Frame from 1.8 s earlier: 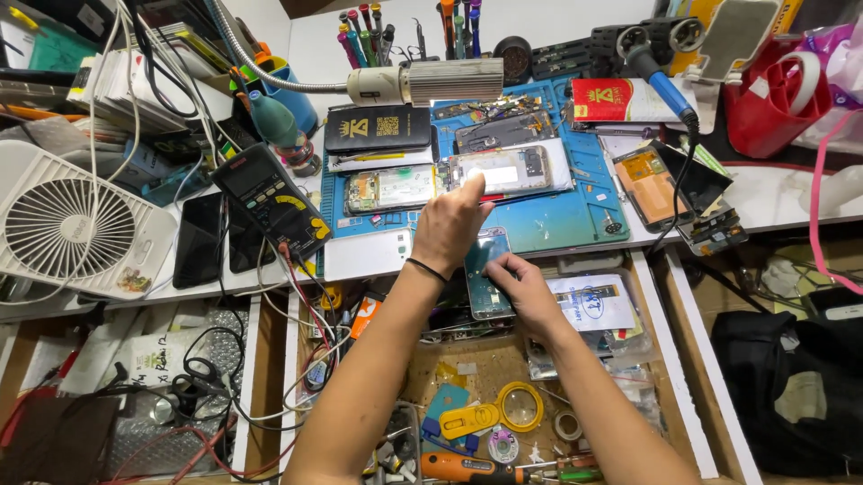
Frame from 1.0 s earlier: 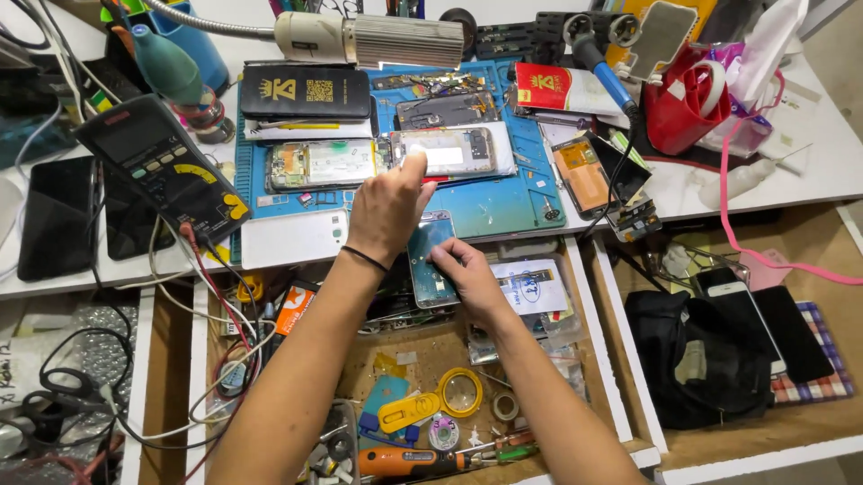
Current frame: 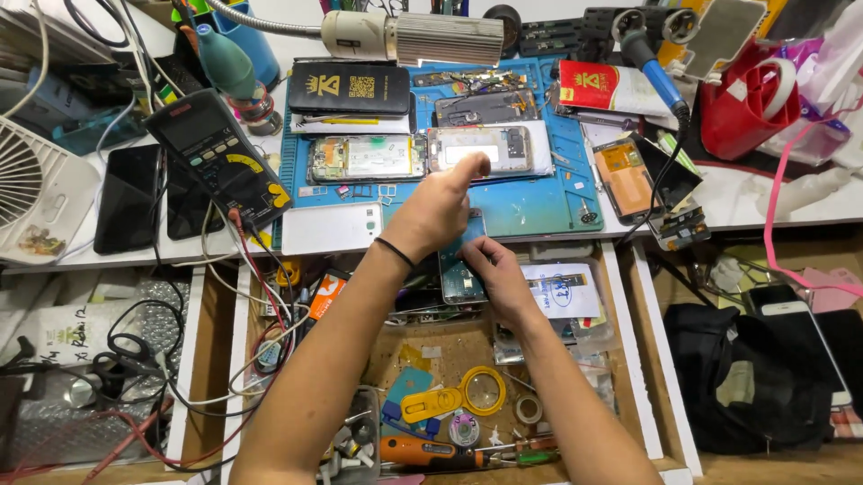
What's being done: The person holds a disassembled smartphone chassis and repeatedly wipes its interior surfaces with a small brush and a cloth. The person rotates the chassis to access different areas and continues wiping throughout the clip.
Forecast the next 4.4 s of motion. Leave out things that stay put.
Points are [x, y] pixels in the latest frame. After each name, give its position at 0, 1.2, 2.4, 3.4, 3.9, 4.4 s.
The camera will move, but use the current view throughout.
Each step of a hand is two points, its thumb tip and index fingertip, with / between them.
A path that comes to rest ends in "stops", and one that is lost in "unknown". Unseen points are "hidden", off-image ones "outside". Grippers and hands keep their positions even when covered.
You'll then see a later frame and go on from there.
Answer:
small black screwdriver: hidden [458, 181] [468, 216] [385, 216] [391, 212] [458, 247]
left hand: [465, 194]/[486, 166] [458, 189]/[467, 167] [452, 205]/[451, 209] [377, 230]/[377, 221] [382, 221]/[378, 221] [462, 255]/[460, 250]

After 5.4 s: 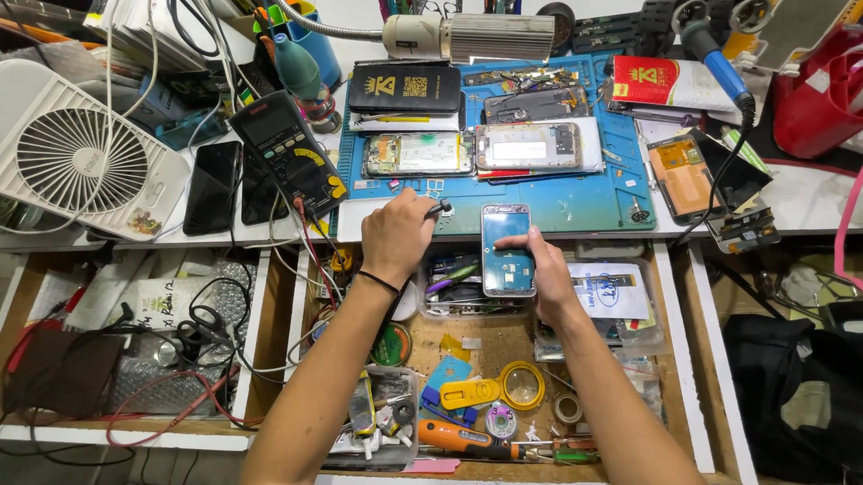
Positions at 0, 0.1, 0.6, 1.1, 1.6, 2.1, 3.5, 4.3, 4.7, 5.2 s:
blue smartphone chassis: [507, 251] [512, 246] [540, 219] [519, 228] [473, 265] [494, 263] stops
small black screwdriver: [437, 210] [436, 208] [462, 278] [451, 268] [392, 252] [395, 251] [467, 229] [468, 230] [454, 227] [448, 226]
left hand: [432, 214]/[434, 213] [447, 213]/[438, 214] [468, 290]/[472, 276] [485, 271]/[471, 265] [417, 246]/[416, 240] [404, 248]/[403, 244] [481, 222]/[468, 210] [477, 220]/[463, 211] [463, 214]/[448, 206] [458, 215]/[440, 208]
right hand: [533, 228]/[498, 242] [541, 226]/[503, 239] [584, 227]/[546, 200] [567, 246]/[586, 206] [557, 228]/[475, 244] [498, 250]/[483, 238] stops

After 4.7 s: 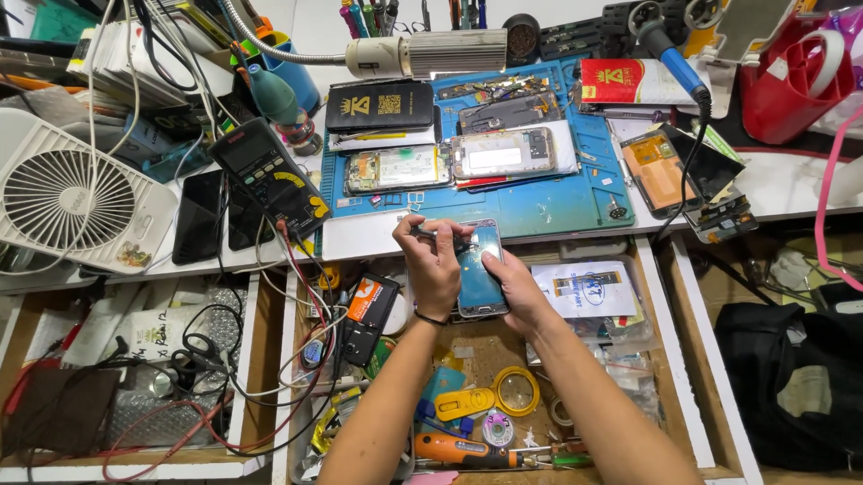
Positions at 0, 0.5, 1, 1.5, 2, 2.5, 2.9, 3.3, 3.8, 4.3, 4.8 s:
small black screwdriver: [434, 237] [428, 237] [450, 237] hidden hidden hidden hidden hidden hidden [477, 227] [472, 226]
left hand: [442, 224]/[427, 218] [437, 225]/[420, 219] [463, 230]/[450, 220] [486, 241]/[509, 223] [488, 248]/[505, 228] [491, 238]/[491, 217] [491, 224]/[482, 215] [483, 237]/[498, 221] [483, 235]/[493, 219] [485, 235]/[486, 218] [484, 235]/[485, 205]

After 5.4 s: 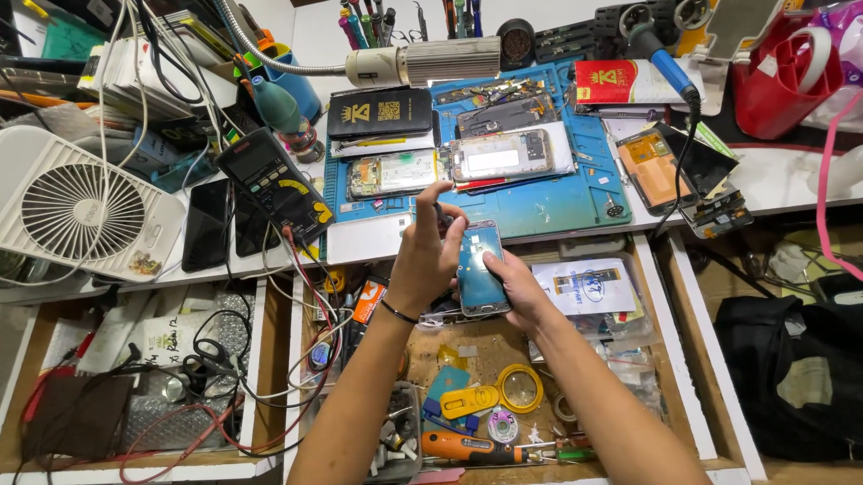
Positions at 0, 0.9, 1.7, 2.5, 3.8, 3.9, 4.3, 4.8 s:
blue smartphone chassis: [481, 268] [474, 274] [474, 274] [493, 261] [483, 253] [482, 254] [484, 248] [501, 258]
small black screwdriver: [444, 218] [416, 264] [452, 279] [422, 236] [469, 307] [471, 307] [463, 296] [453, 284]
left hand: [461, 222]/[449, 184] [422, 256]/[396, 252] [476, 271]/[474, 265] [415, 240]/[420, 242] [496, 292]/[488, 270] [497, 293]/[488, 271] [481, 284]/[479, 268] [477, 274]/[484, 292]
right hand: [480, 253]/[469, 252] [481, 249]/[463, 264] [469, 261]/[460, 275] [506, 236]/[486, 247] [488, 258]/[491, 256] [485, 262]/[491, 258] [482, 259]/[490, 251] [526, 240]/[474, 226]

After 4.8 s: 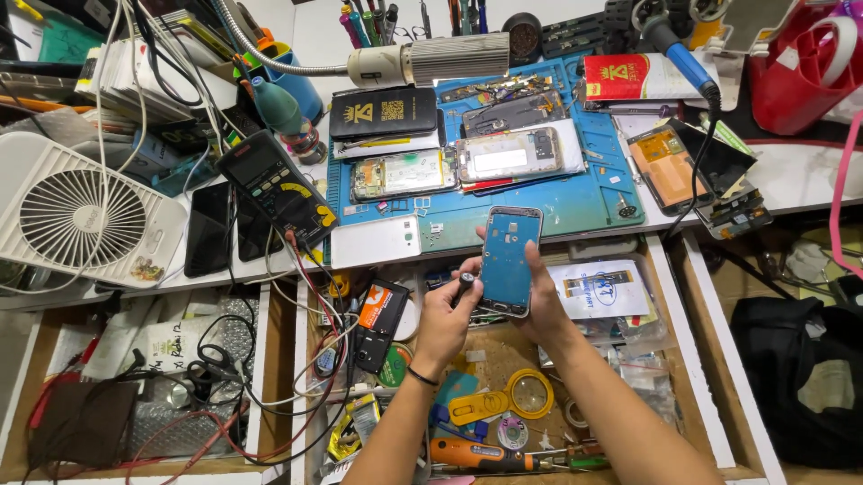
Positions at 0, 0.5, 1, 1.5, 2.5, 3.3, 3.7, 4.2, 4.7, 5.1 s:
blue smartphone chassis: [510, 261] [547, 243] [541, 244] [540, 246] [543, 246] [536, 258] [538, 259] [562, 239] [577, 232] [576, 232]
small black screwdriver: [461, 288] [471, 307] [474, 301] [473, 299] [474, 298] [476, 297] [477, 298] [474, 301] [477, 293] [482, 297]
left hand: [485, 278]/[493, 296] [479, 311]/[479, 299] [473, 321]/[483, 307] [474, 321]/[483, 310] [473, 320]/[483, 308] [475, 321]/[485, 310] [474, 320]/[484, 310] [469, 309]/[482, 297] [470, 303]/[481, 281] [470, 306]/[478, 297]
right hand: [536, 243]/[482, 229] [596, 230]/[520, 205] [593, 232]/[517, 206] [589, 232]/[514, 209] [593, 236]/[509, 216] [592, 249]/[502, 228] [594, 245]/[500, 232] [614, 232]/[532, 207] [623, 227]/[549, 198] [622, 227]/[547, 199]

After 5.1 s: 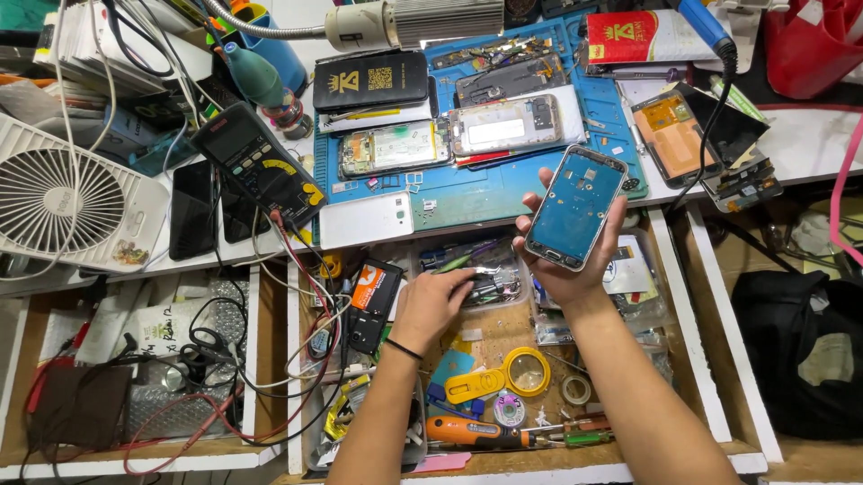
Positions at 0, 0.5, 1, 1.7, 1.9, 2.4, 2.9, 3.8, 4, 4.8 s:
blue smartphone chassis: [576, 207] [563, 211] [561, 211] [548, 214] [529, 222] [526, 224] [528, 228] [533, 226] [535, 225] [539, 221]
flat black pry tool: hidden hidden [455, 271] [430, 260] [422, 257] [459, 249] [479, 272] [464, 282] [470, 282] [492, 271]
left hand: [466, 286]/[474, 276] [457, 291]/[450, 282] [452, 293]/[449, 287] [441, 266]/[433, 255] [432, 254]/[433, 236] [467, 246]/[466, 231] [494, 258]/[499, 242] [484, 261]/[487, 250] [489, 262]/[494, 252] [504, 262]/[513, 250]
right hand: [625, 202]/[545, 173] [615, 203]/[532, 178] [609, 200]/[530, 180] [593, 200]/[519, 183] [573, 205]/[504, 194] [568, 217]/[521, 190] [566, 230]/[509, 198] [583, 221]/[516, 193] [582, 219]/[516, 193] [583, 221]/[509, 209]

